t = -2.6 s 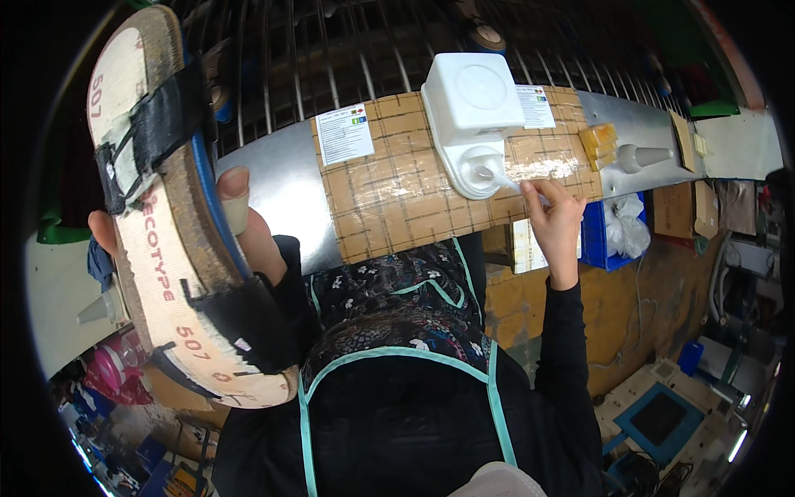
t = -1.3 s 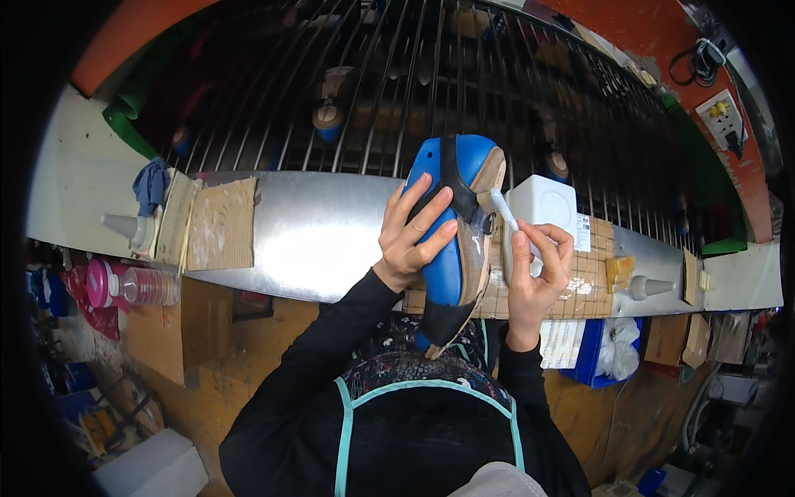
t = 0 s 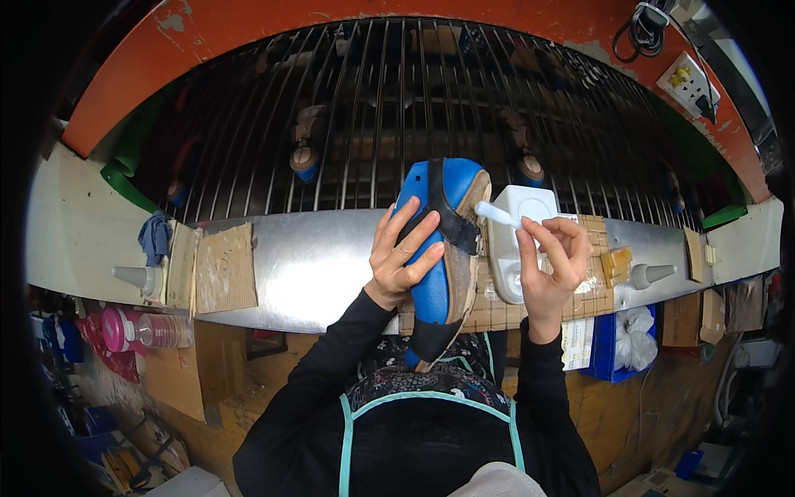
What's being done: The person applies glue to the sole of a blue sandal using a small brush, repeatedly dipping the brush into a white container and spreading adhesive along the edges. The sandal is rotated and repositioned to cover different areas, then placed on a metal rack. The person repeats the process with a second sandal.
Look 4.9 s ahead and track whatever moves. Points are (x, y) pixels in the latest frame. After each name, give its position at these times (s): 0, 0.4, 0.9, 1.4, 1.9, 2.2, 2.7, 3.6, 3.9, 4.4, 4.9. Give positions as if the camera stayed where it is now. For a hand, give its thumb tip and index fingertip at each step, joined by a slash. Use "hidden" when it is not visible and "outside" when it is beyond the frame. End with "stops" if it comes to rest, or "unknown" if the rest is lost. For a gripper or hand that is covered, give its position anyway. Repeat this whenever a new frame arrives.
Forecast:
black-strapped sandal on blue last: (445, 258) (448, 261) (448, 261) (449, 261) (450, 262) (450, 258) (446, 254) (440, 251) (437, 242) stops
small white glue brush: (507, 220) (517, 208) (504, 230) (504, 240) (506, 232) (502, 250) (498, 238) (495, 243) (494, 252) (488, 242) (491, 249)
left hand: (446, 254)/(441, 246) (449, 255)/(445, 247) (451, 252)/(447, 243) (454, 252)/(448, 240) (455, 252)/(451, 240) (455, 251)/(451, 236) (451, 243)/(447, 231) (445, 237)/(439, 223) (444, 227)/(433, 212) stops
right hand: (516, 234)/(524, 220) (524, 229)/(534, 215) (516, 246)/(524, 229) (521, 251)/(528, 235) (524, 246)/(530, 232) (520, 258)/(524, 243) (515, 258)/(524, 241) (510, 254)/(516, 239) (506, 262)/(513, 246) stops

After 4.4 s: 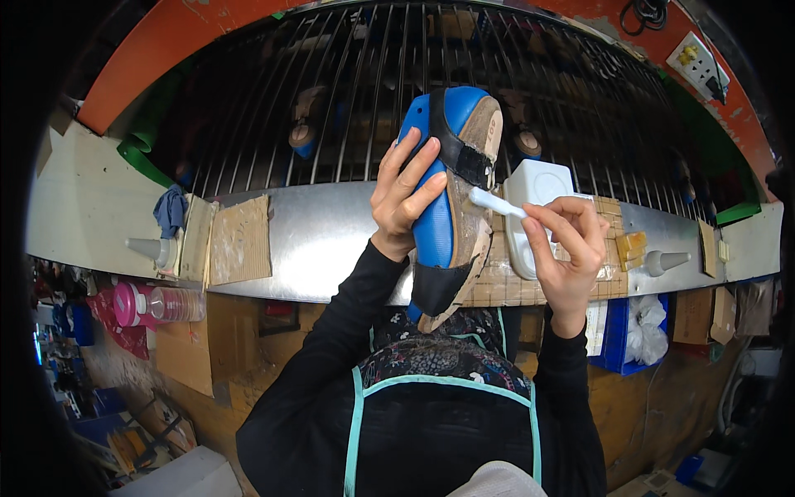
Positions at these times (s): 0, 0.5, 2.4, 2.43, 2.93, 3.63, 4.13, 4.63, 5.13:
black-strapped sandal on blue last: (452, 204) (453, 205) (442, 190) (441, 190) (440, 184) (444, 169) (437, 171) (434, 170) (451, 168)
small white glue brush: (504, 207) (507, 215) (497, 245) (497, 242) (498, 234) (510, 235) (494, 249) (501, 232) (507, 234)
left hand: (457, 191)/(447, 176) (458, 192)/(450, 175) (450, 175)/(425, 153) (450, 176)/(426, 154) (447, 170)/(425, 146) (454, 161)/(427, 127) (433, 164)/(417, 133) (426, 167)/(416, 135) (439, 165)/(428, 133)
right hand: (522, 224)/(529, 208) (523, 229)/(530, 213) (507, 260)/(508, 249) (507, 257)/(509, 246) (508, 246)/(513, 232) (515, 245)/(522, 231) (505, 267)/(504, 255) (510, 248)/(514, 235) (512, 245)/(517, 232)

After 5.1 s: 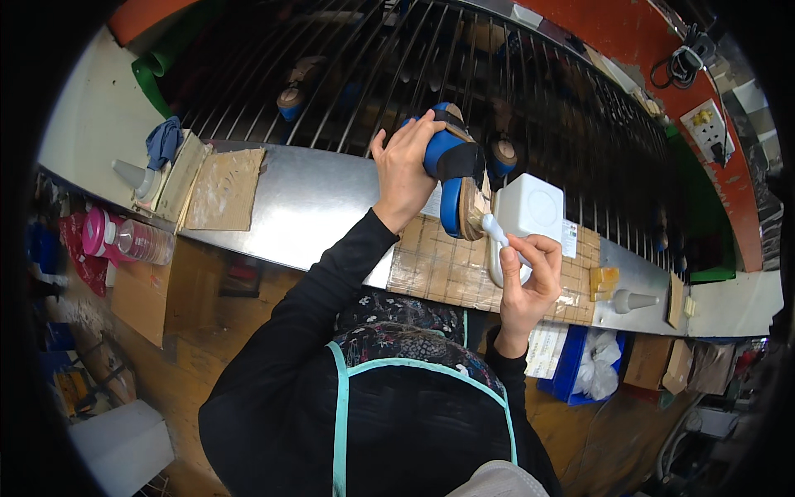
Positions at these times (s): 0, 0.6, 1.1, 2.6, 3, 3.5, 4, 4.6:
black-strapped sandal on blue last: (456, 164) (474, 177) (472, 196) (442, 239) (403, 193) (395, 201) (469, 235) (456, 236)
small white glue brush: (499, 235) (514, 202) (511, 200) (529, 279) (526, 275) (524, 286) (512, 240) (503, 203)
left hand: (444, 158)/(444, 125) (450, 199)/(460, 161) (441, 259)/(471, 221) (422, 293)/(454, 253) (348, 136)/(459, 174) (363, 155)/(426, 187) (458, 200)/(473, 221) (455, 233)/(453, 216)
right hand: (502, 246)/(509, 234) (514, 212)/(520, 197) (512, 211)/(518, 196) (533, 288)/(536, 284) (533, 285)/(536, 283) (534, 291)/(530, 295) (519, 254)/(530, 244) (508, 222)/(519, 214)

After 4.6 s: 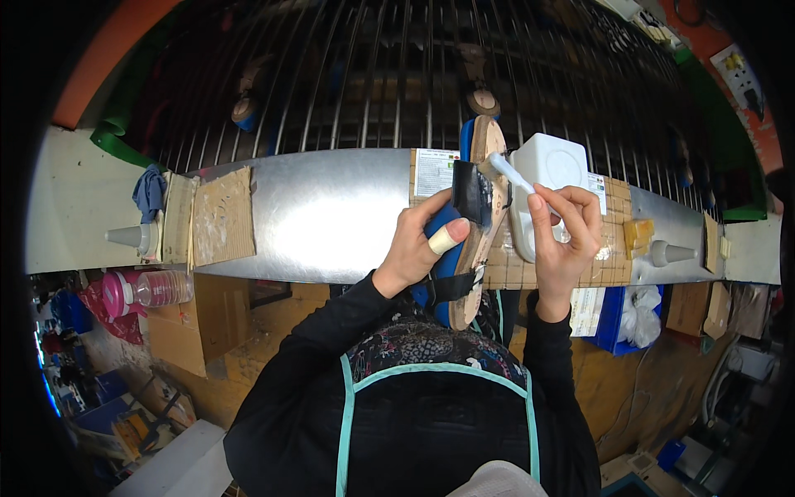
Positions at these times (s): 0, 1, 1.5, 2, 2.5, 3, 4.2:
black-strapped sandal on blue last: (470, 224) (470, 219) (470, 215) (467, 206) (465, 211) stops
small white glue brush: (517, 178) (528, 191) (529, 206) (504, 223) (507, 199) (508, 204) (518, 204)
left hand: (466, 225)/(463, 196) (470, 203)/(477, 194) (454, 167)/(485, 188) (441, 162)/(475, 171) (453, 179)/(471, 193) (454, 178)/(468, 191) (460, 175)/(473, 190)
right hand: (526, 199)/(537, 188) (541, 202)/(552, 187) (540, 210)/(548, 195) (514, 242)/(518, 231) (517, 221)/(527, 209) (515, 220)/(528, 207) (523, 222)/(536, 210)

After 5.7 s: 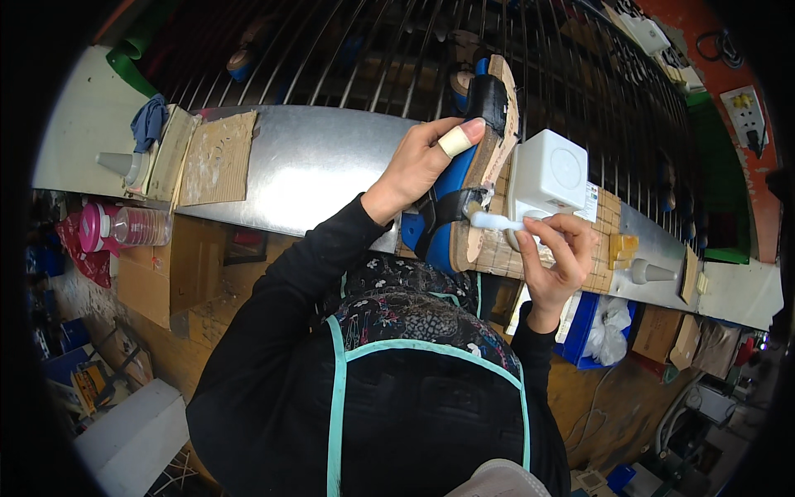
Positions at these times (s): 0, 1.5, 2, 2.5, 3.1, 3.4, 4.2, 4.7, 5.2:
black-strapped sandal on blue last: (472, 168) (471, 166) (452, 162) (453, 166) (457, 165) (459, 164) (462, 184) (448, 229) (451, 261)
small white glue brush: (502, 224) (530, 177) (491, 247) (489, 229) (497, 234) (497, 233) (505, 234) (478, 226) (449, 225)
left hand: (477, 124)/(481, 141) (458, 114)/(486, 142) (442, 113)/(455, 138) (448, 122)/(455, 142) (457, 119)/(462, 142) (461, 112)/(468, 136) (480, 123)/(490, 146) (462, 219)/(495, 228) (464, 220)/(491, 266)
right hand: (518, 231)/(530, 219) (535, 194)/(540, 184) (499, 260)/(503, 250) (498, 245)/(509, 235) (503, 248)/(515, 239) (504, 243)/(516, 233) (511, 242)/(523, 229) (491, 231)/(498, 212) (469, 228)/(469, 210)

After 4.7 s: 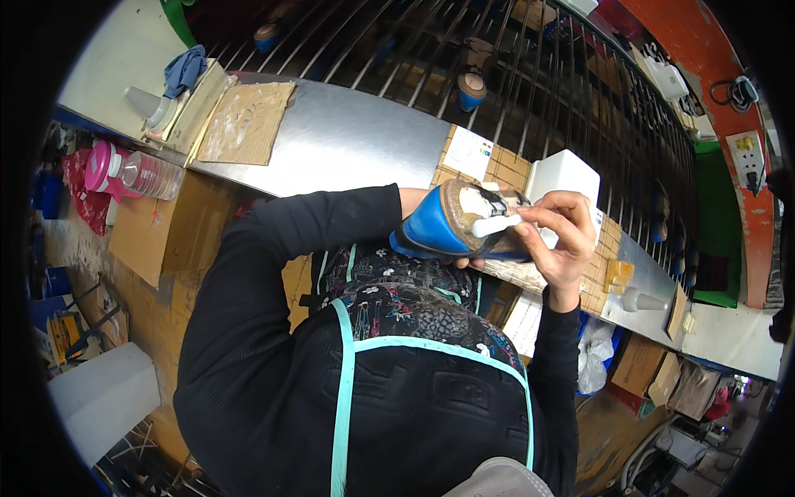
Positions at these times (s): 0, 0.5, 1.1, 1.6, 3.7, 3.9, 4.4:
black-strapped sandal on blue last: (470, 224) (464, 257) (461, 271) (476, 199) (477, 160) stops
small white glue brush: (502, 222) (474, 217) (470, 245) (547, 223) (506, 208) (507, 203) (497, 215)
left hand: (486, 214)/(512, 231) (484, 219)/(500, 268) (475, 225)/(497, 271) (484, 154)/(496, 172) (492, 137)/(465, 128) (495, 136)/(466, 126) (487, 122)/(477, 131)
right hand: (512, 229)/(522, 211) (493, 223)/(495, 206) (487, 247)/(490, 227) (550, 236)/(559, 224) (509, 227)/(521, 219) (511, 223)/(522, 216) (500, 227)/(511, 220)

